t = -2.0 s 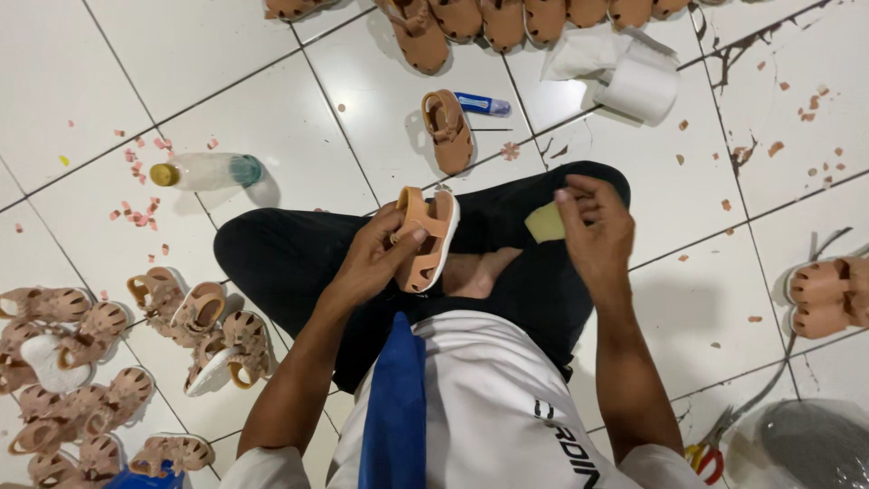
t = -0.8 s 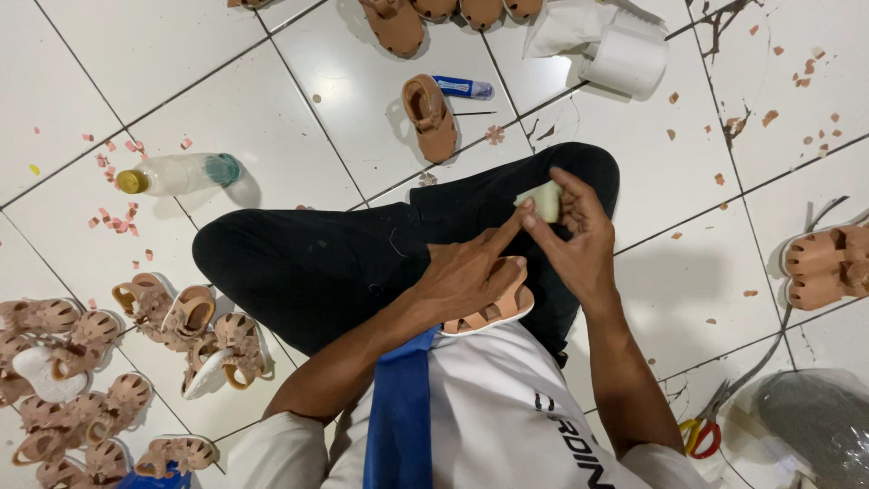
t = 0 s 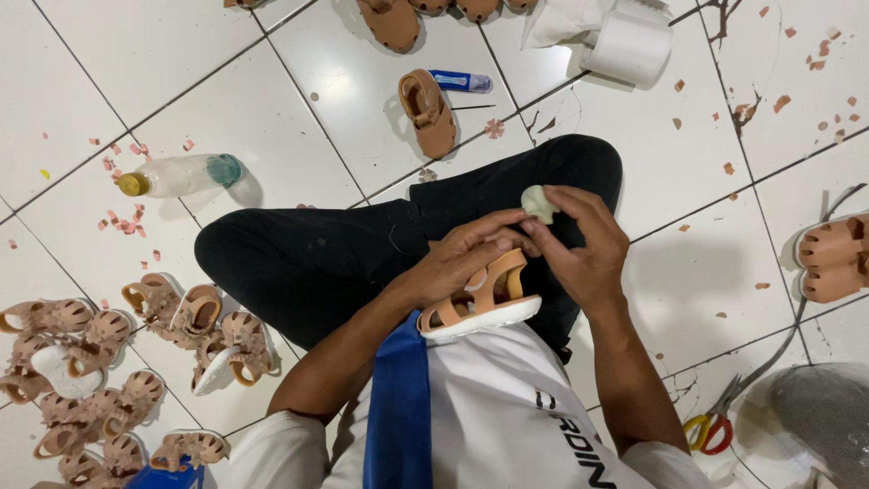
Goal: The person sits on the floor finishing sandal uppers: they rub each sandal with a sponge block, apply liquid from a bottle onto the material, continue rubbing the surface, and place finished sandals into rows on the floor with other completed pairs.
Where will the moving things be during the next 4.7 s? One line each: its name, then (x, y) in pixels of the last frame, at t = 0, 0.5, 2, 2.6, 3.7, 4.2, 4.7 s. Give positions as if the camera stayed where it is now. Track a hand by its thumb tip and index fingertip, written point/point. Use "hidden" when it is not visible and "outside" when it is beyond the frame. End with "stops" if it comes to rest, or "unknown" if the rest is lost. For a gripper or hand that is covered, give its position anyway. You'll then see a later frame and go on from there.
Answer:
yellow sponge block: (538, 202) (536, 222) (467, 235) (471, 262) (466, 261) (455, 230) (508, 213)
tan sandal with white sole: (481, 297) (468, 319) (434, 264) (432, 260) (430, 256) (433, 250) (410, 205)
left hand: (510, 239)/(533, 213) (463, 267)/(490, 274) (439, 263)/(428, 219) (432, 260)/(420, 219) (428, 257)/(416, 214) (426, 247)/(416, 211) (410, 193)/(403, 178)
right hand: (530, 220)/(549, 189) (540, 234)/(544, 211) (473, 250)/(465, 227) (482, 274)/(472, 257) (473, 270)/(465, 253) (470, 245)/(462, 225) (510, 224)/(509, 199)

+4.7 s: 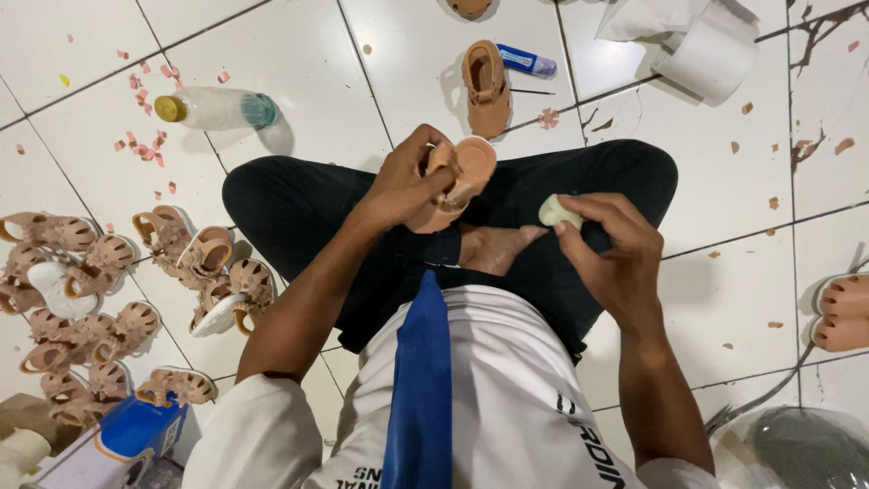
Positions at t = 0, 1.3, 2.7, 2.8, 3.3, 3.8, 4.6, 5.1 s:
yellow sponge block: (558, 211) (604, 229) (521, 198) (550, 189) (536, 234) (536, 233) (521, 266) (509, 256)
tan sandal with white sole: (452, 183) (397, 120) stops
tan sandal with white sole: (486, 88) (487, 84) (497, 275) (500, 270) (474, 249) stops
left hand: (453, 171)/(448, 154) (510, 80)/(460, 15) (510, 276)/(511, 255) (504, 269)/(504, 248) (490, 235)/(477, 228) (486, 236)/(477, 219) (482, 237)/(473, 223) (475, 244)/(473, 229)
right hand: (558, 222)/(564, 197) (602, 239)/(608, 216) (527, 210)/(531, 187) (555, 202)/(559, 179) (539, 243)/(542, 222) (535, 248)/(536, 228) (533, 273)/(523, 254) (520, 267)/(512, 256)

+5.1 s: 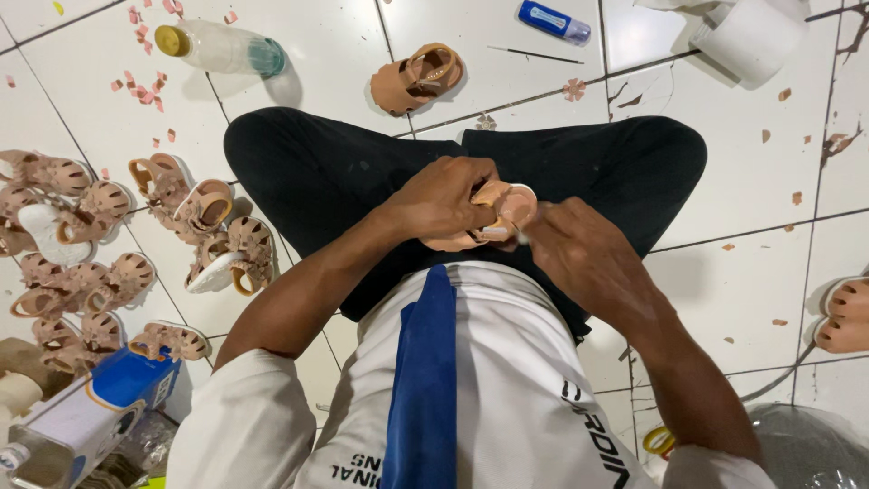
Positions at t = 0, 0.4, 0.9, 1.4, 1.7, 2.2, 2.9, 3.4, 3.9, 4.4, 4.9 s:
yellow sponge block: (524, 231) (518, 203) (567, 233) (558, 234) (625, 248) (579, 258) stops
tan sandal with white sole: (417, 79) (417, 79) (417, 79) (417, 79) (417, 79) (417, 79) (430, 46) (524, 115) (590, 115) (633, 109) outside
tan sandal with white sole: (486, 216) (481, 220) (494, 214) (491, 194) (493, 199) (530, 206) (619, 173) (612, 178) (647, 186) (643, 176) (846, 383)
left hand: (489, 216)/(488, 200) (497, 223)/(492, 204) (499, 210)/(494, 202) (499, 191)/(492, 175) (510, 175)/(501, 189) (542, 186)/(538, 186) (443, 72)/outside (509, 152)/(526, 76) (599, 164)/(651, 137) (617, 159)/(687, 138) (607, 141)/(659, 66)
right hand: (534, 244)/(527, 232) (529, 223)/(528, 204) (567, 246)/(572, 221) (556, 244)/(557, 218) (613, 266)/(632, 229) (627, 278)/(666, 237) (583, 215)/(672, 144) (603, 227)/(677, 131) (627, 235)/(718, 151) (630, 208)/(660, 186) (861, 368)/outside

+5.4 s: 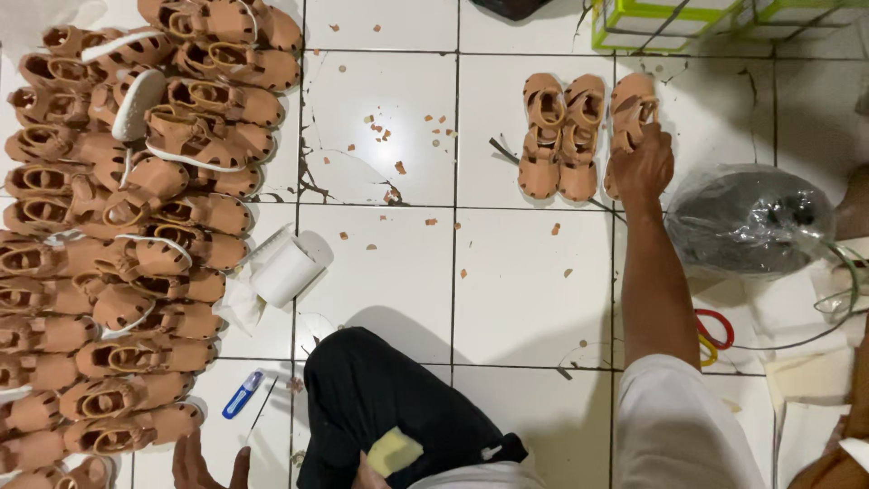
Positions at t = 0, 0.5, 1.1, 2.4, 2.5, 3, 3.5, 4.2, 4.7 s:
tan sandal with white sole: (633, 107) (495, 88) stops
tan sandal with white sole: (621, 173) (496, 156) (490, 151) stops
long grey strip: (597, 204) (597, 204) (609, 228) (531, 366) stops
bunch of tan sandals: (244, 38) (244, 38) (244, 38) (244, 38) (244, 38) (244, 38) (244, 38) (237, 26) (300, 48)
left hand: (250, 438)/(191, 417) (246, 449)/(181, 431) (238, 469)/(173, 459) (291, 433)/(255, 413) (308, 408)/(279, 382) (376, 342)/(354, 319) (376, 336)/(376, 323) (387, 338)/(389, 325) (384, 339)/(367, 319)
right hand: (615, 142)/(643, 121) (480, 129)/(507, 97) (603, 219)/(615, 213) (587, 338)/(611, 334) (539, 294)/(552, 283) (268, 87)/(235, 21) (260, 42)/(186, 37) (257, 42)/(219, 49) (307, 37)/(290, 41)

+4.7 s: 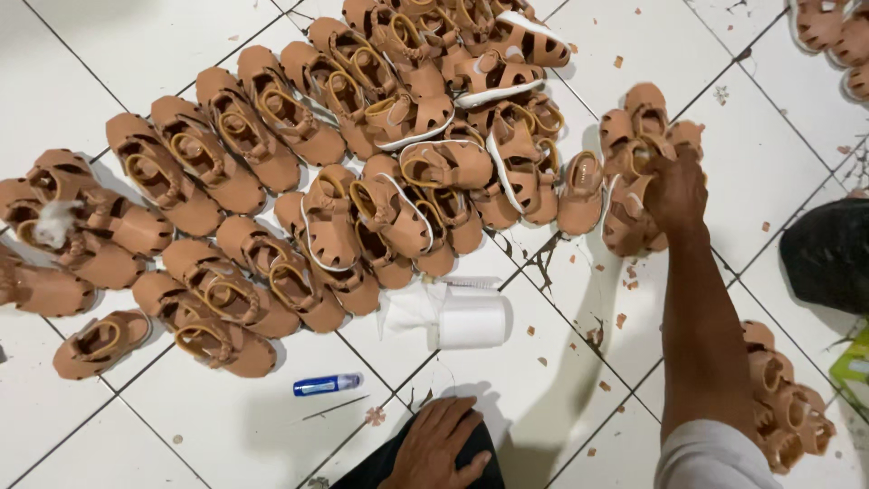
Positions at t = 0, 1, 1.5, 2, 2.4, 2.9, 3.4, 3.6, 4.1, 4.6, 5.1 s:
bunch of tan sandals: (644, 170) (190, 453) (189, 446) stops
tan sandal with white sole: (581, 193) (581, 193) (581, 193) (584, 216) (432, 392) (179, 483) outside stops
tan sandal with white sole: (686, 140) (686, 140) (686, 140) (656, 172) (450, 297) (250, 446) outside outside outside outside outside
left hand: (486, 455)/(476, 414) (137, 464)/(132, 431) (167, 436)/(116, 438) unknown
right hand: (660, 171)/(640, 156) outside/(144, 474) (582, 192)/(625, 170) (617, 183)/(644, 173) (448, 351)/(459, 313) (299, 479)/(298, 456) outside outside outside outside outside

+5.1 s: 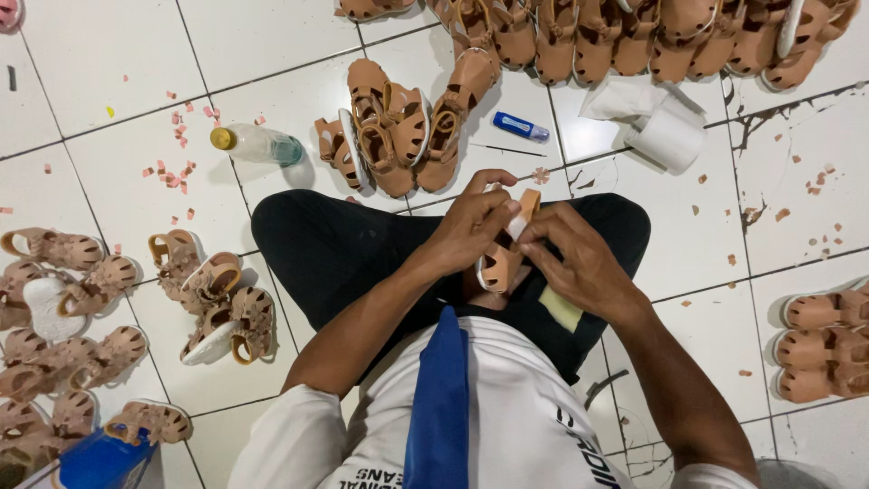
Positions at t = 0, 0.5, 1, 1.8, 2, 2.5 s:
tan sandal with white sole: (505, 240) (516, 213) (518, 213) (526, 214) (527, 214) (501, 294)
left hand: (511, 196)/(507, 215) (515, 179)/(513, 198) (526, 191)/(526, 204) (506, 200)/(516, 179) (488, 188)/(511, 186) (502, 258)/(524, 271)
right hand: (521, 252)/(525, 243) (532, 226)/(555, 217) (527, 223)/(532, 209) (541, 230)/(551, 214) (564, 243)/(577, 226) (552, 311)/(565, 294)

